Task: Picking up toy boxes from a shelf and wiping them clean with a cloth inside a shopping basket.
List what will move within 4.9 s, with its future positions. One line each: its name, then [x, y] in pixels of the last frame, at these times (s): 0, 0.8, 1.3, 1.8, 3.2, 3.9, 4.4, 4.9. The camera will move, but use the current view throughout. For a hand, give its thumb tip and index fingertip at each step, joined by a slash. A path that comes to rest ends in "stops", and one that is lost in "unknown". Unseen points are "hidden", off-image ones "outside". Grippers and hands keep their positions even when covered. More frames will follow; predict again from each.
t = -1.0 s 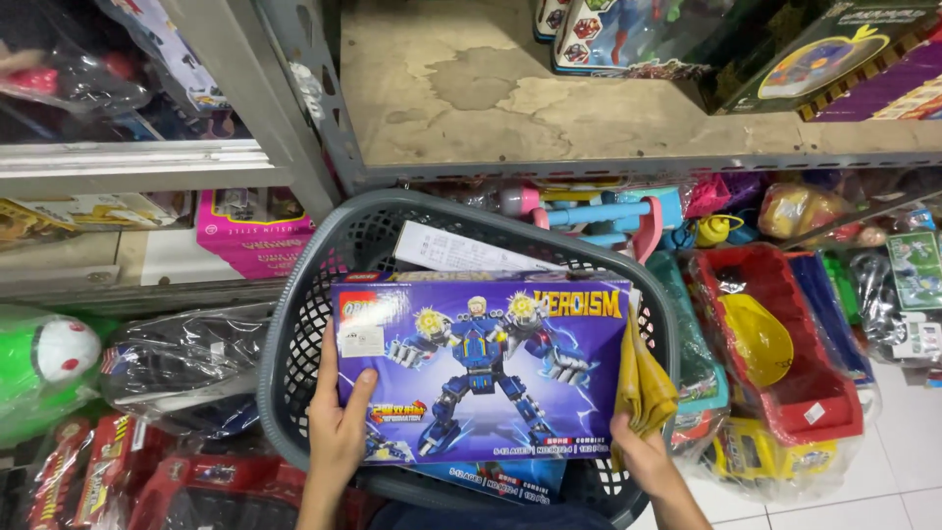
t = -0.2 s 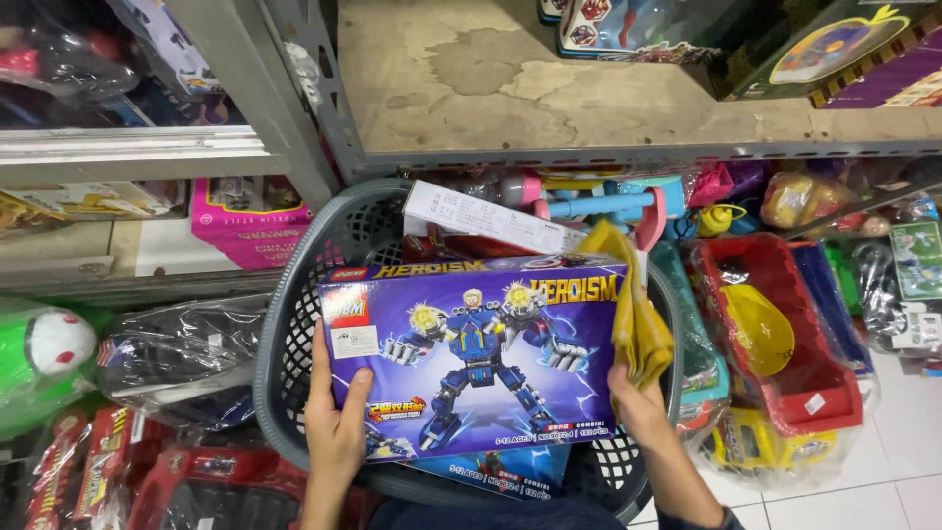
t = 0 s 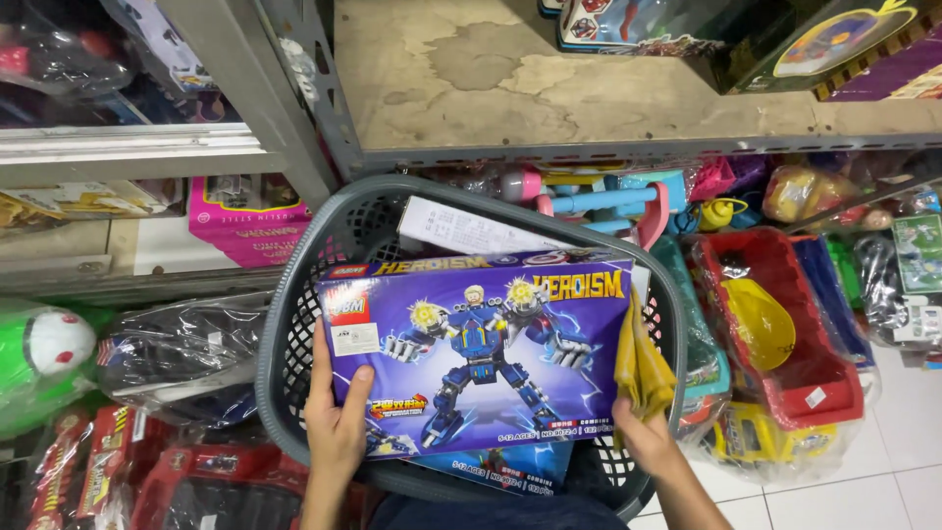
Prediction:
purple Heroism toy box: [474, 358] [473, 359] [473, 357] [478, 354] [450, 346] [441, 354] [551, 378] [556, 385]
yellow cloth: [642, 361] [619, 348] [599, 378] [563, 342] [559, 344] [661, 337] [733, 308] [756, 313]
left hand: [367, 371]/[324, 323] [363, 374]/[318, 327] [367, 368]/[322, 318] [346, 366]/[325, 317] [337, 373]/[315, 340] [322, 378]/[301, 344] [400, 361]/[381, 313] outside/[597, 333]
right hand: [618, 398]/[628, 354] [605, 408]/[627, 345] [596, 437]/[590, 378] [531, 405]/[475, 365] [541, 400]/[493, 360] [646, 378]/[656, 332] [713, 367]/[686, 345] [749, 379]/[676, 338]

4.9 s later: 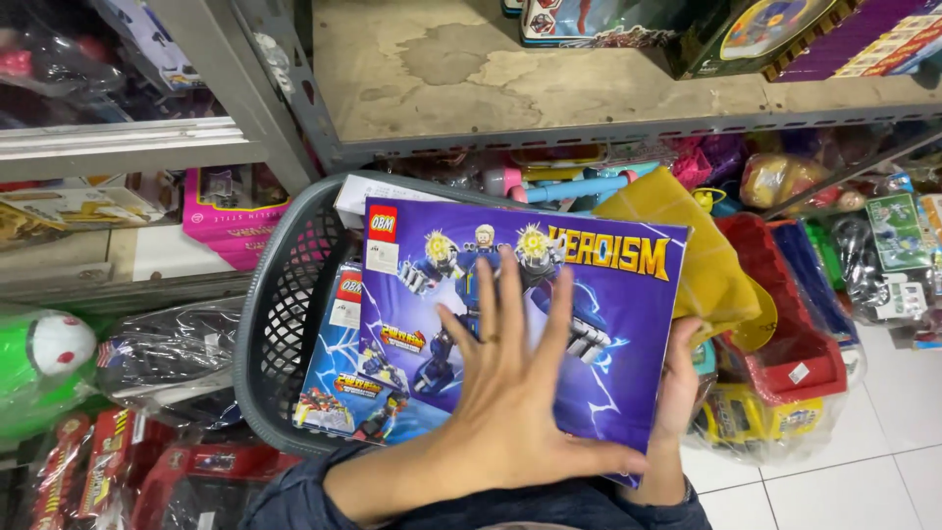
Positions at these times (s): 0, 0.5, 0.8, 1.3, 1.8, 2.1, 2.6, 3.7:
purple Heroism toy box: [515, 331] [493, 368] [361, 286] [471, 302] [439, 337] [418, 310] [427, 310] [419, 302]
yellow cloth: [699, 258] [666, 266] [570, 267] [712, 281] [646, 216] [543, 243] [525, 242] [515, 216]
left hand: [624, 445]/[540, 268] [448, 493]/[429, 310] [250, 486]/[257, 325] [325, 356]/[297, 275] [329, 395]/[309, 331] [336, 379]/[303, 328] [358, 382]/[316, 323] [290, 360]/[310, 312]
right hand: [696, 319]/[630, 288] [691, 353]/[626, 257] [602, 296]/[561, 262] [710, 328]/[722, 297] [662, 260]/[660, 227] [520, 309]/[507, 253] [515, 325]/[462, 261] [489, 298]/[455, 232]

